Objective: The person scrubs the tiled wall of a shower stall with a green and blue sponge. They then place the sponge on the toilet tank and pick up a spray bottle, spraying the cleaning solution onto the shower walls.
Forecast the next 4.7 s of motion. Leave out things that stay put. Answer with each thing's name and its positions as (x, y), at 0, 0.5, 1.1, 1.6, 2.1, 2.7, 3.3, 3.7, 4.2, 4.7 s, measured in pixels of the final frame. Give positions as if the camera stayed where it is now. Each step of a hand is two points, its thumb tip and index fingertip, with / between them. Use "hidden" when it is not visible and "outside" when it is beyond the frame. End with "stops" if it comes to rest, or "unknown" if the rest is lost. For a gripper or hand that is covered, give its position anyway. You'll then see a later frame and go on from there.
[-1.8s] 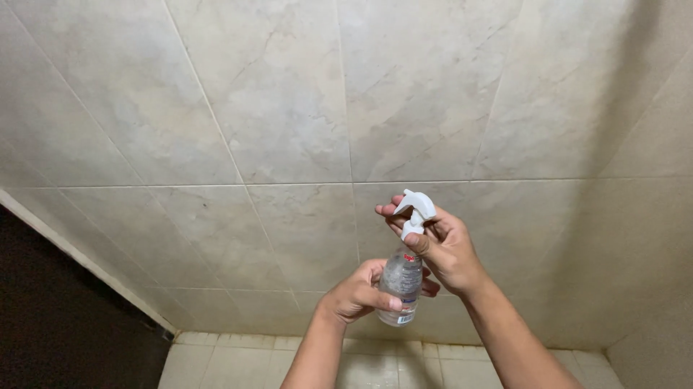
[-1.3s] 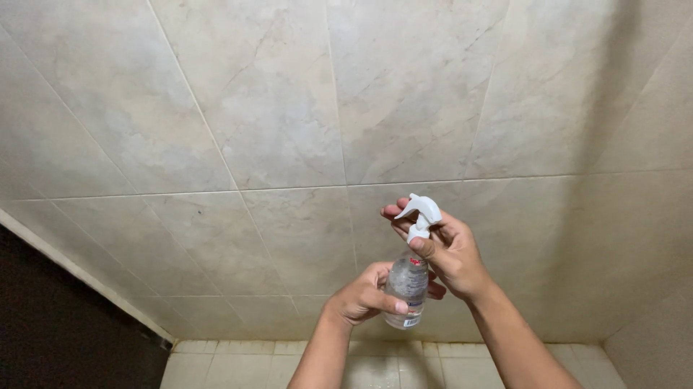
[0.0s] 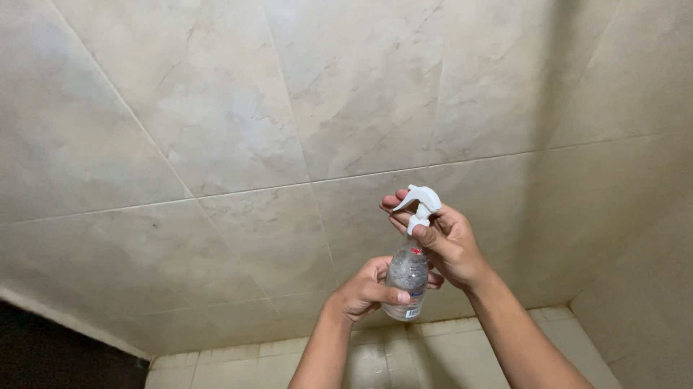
clear spray bottle with white trigger: (410, 259) (382, 256) (373, 260) (379, 265) (403, 274) (419, 276) (444, 276) (449, 277) (432, 279) (368, 286)
left hand: (407, 300)/(429, 270) (379, 290)/(398, 265) (374, 294)/(392, 268) (378, 298)/(395, 275) (401, 306)/(419, 286) (414, 305)/(434, 289) (435, 302)/(461, 292) (441, 305)/(464, 289) (431, 310)/(448, 288) (372, 316)/(383, 292)
right hand: (416, 224)/(401, 192) (380, 223)/(367, 204) (369, 223)/(350, 198) (380, 229)/(362, 215) (405, 239)/(386, 214) (430, 241)/(411, 224) (452, 233)/(432, 214) (462, 240)/(442, 222) (438, 239)/(413, 218) (368, 251)/(345, 240)

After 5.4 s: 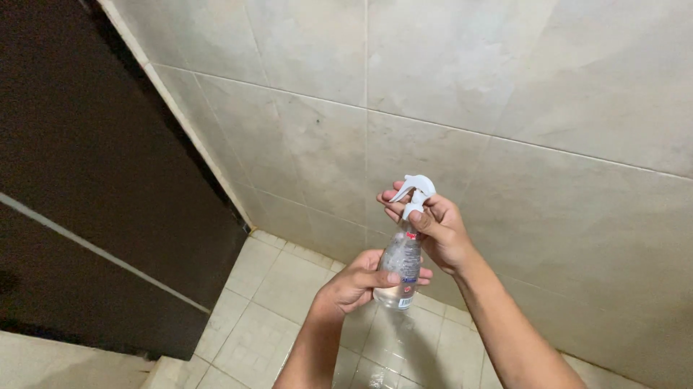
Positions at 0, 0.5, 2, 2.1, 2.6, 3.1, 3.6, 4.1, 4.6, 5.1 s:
clear spray bottle with white trigger: (404, 247) (330, 231) (269, 150) (264, 148) (262, 160) (274, 168) (293, 176) (316, 189) (322, 194) (333, 189)
left hand: (398, 277)/(419, 264) (315, 256)/(345, 248) (257, 167)/(289, 164) (249, 166)/(285, 167) (238, 174)/(286, 179) (248, 182)/(295, 189) (268, 193)/(313, 199) (291, 204)/(337, 210) (295, 210)/(342, 215) (306, 205)/(354, 212)
right hand: (413, 210)/(397, 185) (335, 196)/(331, 173) (268, 118)/(272, 102) (265, 117)/(271, 101) (265, 129)/(282, 111) (280, 140)/(301, 121) (302, 147)/(318, 128) (326, 158)/(341, 137) (330, 162)/(349, 141) (343, 157)/(368, 131)

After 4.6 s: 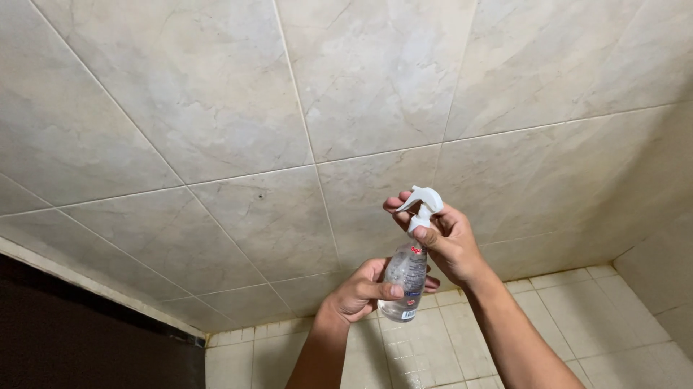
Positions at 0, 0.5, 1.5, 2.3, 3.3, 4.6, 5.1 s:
clear spray bottle with white trigger: (410, 260) (429, 251) (494, 237) (519, 245) (479, 252) (584, 223) (616, 220)
left hand: (399, 292)/(426, 270) (419, 283)/(444, 261) (490, 263)/(502, 255) (514, 273)/(530, 261) (464, 274)/(489, 268) (572, 242)/(583, 242) (609, 237)/(617, 238)
right hand: (415, 226)/(405, 195) (442, 216)/(430, 179) (519, 193)/(486, 167) (540, 197)/(500, 179) (509, 209)/(483, 181) (620, 180)/(583, 157) (656, 178)/(615, 157)

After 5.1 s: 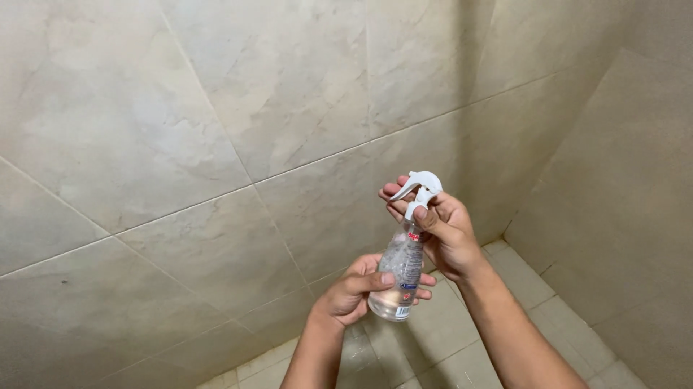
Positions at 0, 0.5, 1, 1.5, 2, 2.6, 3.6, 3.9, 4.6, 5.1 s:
clear spray bottle with white trigger: (404, 251) (439, 250) (473, 249) (454, 247) (425, 240) (453, 259) (451, 226) (450, 223) (512, 217) (546, 218)
left hand: (389, 276)/(419, 263) (427, 277)/(449, 262) (474, 289)/(483, 262) (454, 284)/(466, 260) (419, 278)/(438, 254) (434, 292)/(463, 270) (451, 260)/(460, 238) (454, 255)/(459, 236) (516, 240)/(516, 229) (553, 246)/(548, 230)
right hand: (421, 205)/(402, 180) (457, 207)/(433, 182) (491, 202)/(456, 176) (465, 199)/(434, 179) (443, 195)/(420, 170) (478, 221)/(465, 184) (469, 183)/(440, 162) (470, 183)/(440, 165) (530, 170)/(493, 153) (570, 174)/(530, 154)

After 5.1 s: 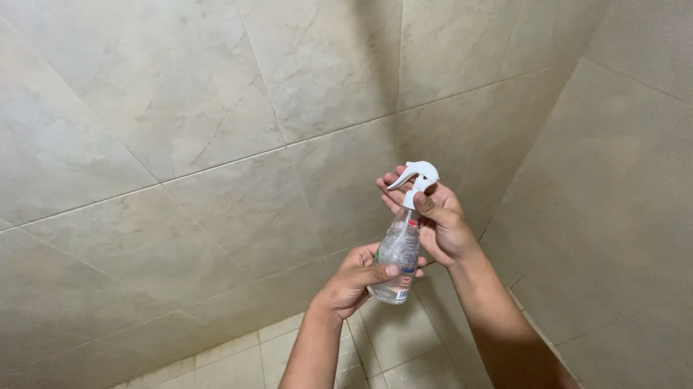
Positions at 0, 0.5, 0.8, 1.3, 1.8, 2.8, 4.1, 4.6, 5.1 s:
clear spray bottle with white trigger: (402, 238) (392, 232) (371, 231) (349, 230) (350, 236) (432, 194) (440, 201) (435, 202) (464, 188)
left hand: (397, 269)/(412, 250) (386, 262)/(403, 246) (364, 261)/(383, 245) (340, 256)/(363, 242) (337, 259)/(363, 250) (434, 217)/(446, 202) (444, 225)/(453, 209) (436, 227)/(447, 213) (464, 212)/(475, 200)
right hand: (420, 193)/(399, 170) (412, 190)/(392, 171) (390, 188)/(373, 165) (365, 186)/(351, 164) (366, 188)/(352, 174) (432, 150)/(405, 142) (435, 159)/(411, 152) (444, 155)/(413, 149) (473, 143)/(442, 133)

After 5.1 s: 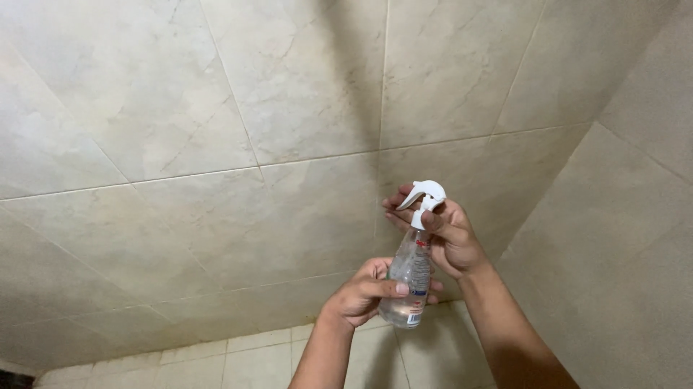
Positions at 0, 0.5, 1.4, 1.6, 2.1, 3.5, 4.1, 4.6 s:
clear spray bottle with white trigger: (414, 258) (435, 256) (437, 257) (444, 255) (451, 250) (455, 242) (472, 239) (484, 248)
left hand: (405, 288)/(429, 272) (433, 282)/(446, 264) (441, 288)/(448, 268) (446, 288)/(455, 269) (454, 284)/(463, 264) (457, 279)/(466, 254) (469, 276)/(485, 253) (478, 285)/(494, 262)
right hand: (428, 211)/(403, 191) (446, 206)/(419, 190) (447, 211)/(423, 192) (455, 209)/(430, 187) (465, 204)/(439, 181) (476, 199)/(450, 173) (499, 200)/(474, 177) (508, 208)/(485, 177)

